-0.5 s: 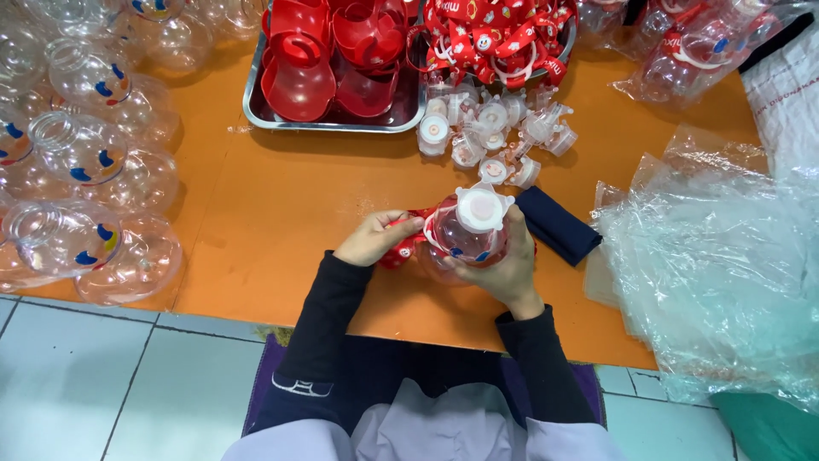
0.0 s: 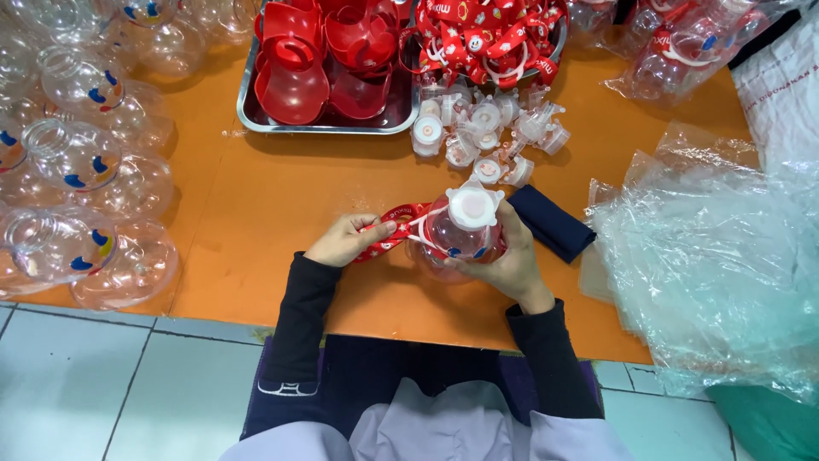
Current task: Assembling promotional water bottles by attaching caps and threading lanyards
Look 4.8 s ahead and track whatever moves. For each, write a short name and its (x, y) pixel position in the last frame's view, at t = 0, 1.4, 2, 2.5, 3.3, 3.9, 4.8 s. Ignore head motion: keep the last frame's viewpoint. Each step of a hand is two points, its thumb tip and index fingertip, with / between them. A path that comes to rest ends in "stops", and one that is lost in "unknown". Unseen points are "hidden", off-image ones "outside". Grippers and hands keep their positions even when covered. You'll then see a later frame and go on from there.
red patterned lanyard: (393, 229) (391, 219) (392, 224) (496, 268) (498, 272) (415, 211) (425, 212)
left hand: (398, 226)/(378, 245) (477, 280)/(446, 194) (477, 285)/(451, 197) (479, 278)/(453, 194) (478, 284)/(455, 199) (428, 229)/(426, 217) (428, 222)/(417, 252)
right hand: (447, 265)/(480, 198) (534, 217)/(503, 208) (498, 222)/(511, 257) (527, 245)/(528, 262) (513, 258)/(515, 197) (439, 264)/(481, 211) (444, 259)/(481, 207)

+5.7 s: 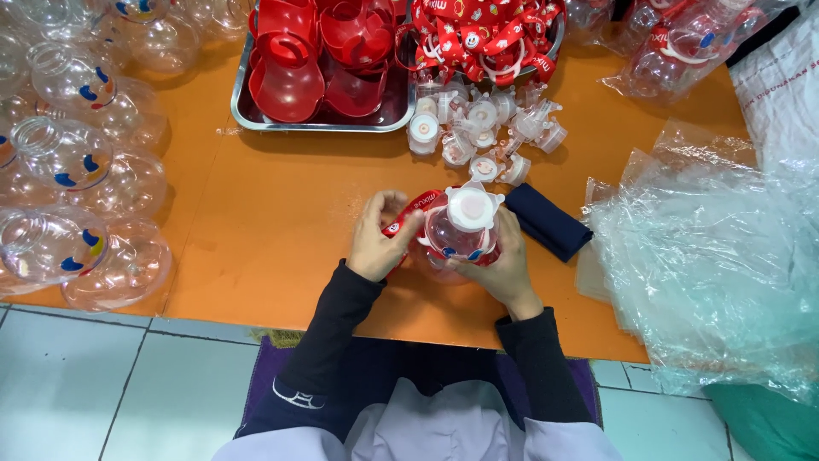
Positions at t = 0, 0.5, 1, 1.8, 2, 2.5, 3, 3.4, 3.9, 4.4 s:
clear snowman bottle with white cap: (459, 236) (458, 235) (450, 228) (459, 208) (464, 210) (445, 221) (456, 236) (431, 247) (394, 215) (361, 155)
red patterned lanyard: (409, 218) (419, 240) (487, 242) (503, 207) (509, 207) (495, 231) (506, 259) (484, 259) (489, 234) (444, 186)
left hand: (423, 216)/(406, 201) (467, 287)/(446, 190) (457, 261)/(436, 202) (471, 249)/(438, 189) (478, 261)/(443, 191) (458, 238)/(438, 182) (434, 219)/(465, 183) (429, 271)/(432, 187) (408, 252)/(395, 174) (386, 171)/(331, 119)
right hand: (440, 261)/(473, 205) (441, 263)/(474, 202) (478, 263)/(483, 200) (523, 227)/(493, 226) (529, 231)/(504, 218) (464, 247)/(465, 219) (460, 241)/(464, 217) (460, 236)/(472, 214) (506, 211)/(501, 203) (487, 213)/(478, 209)

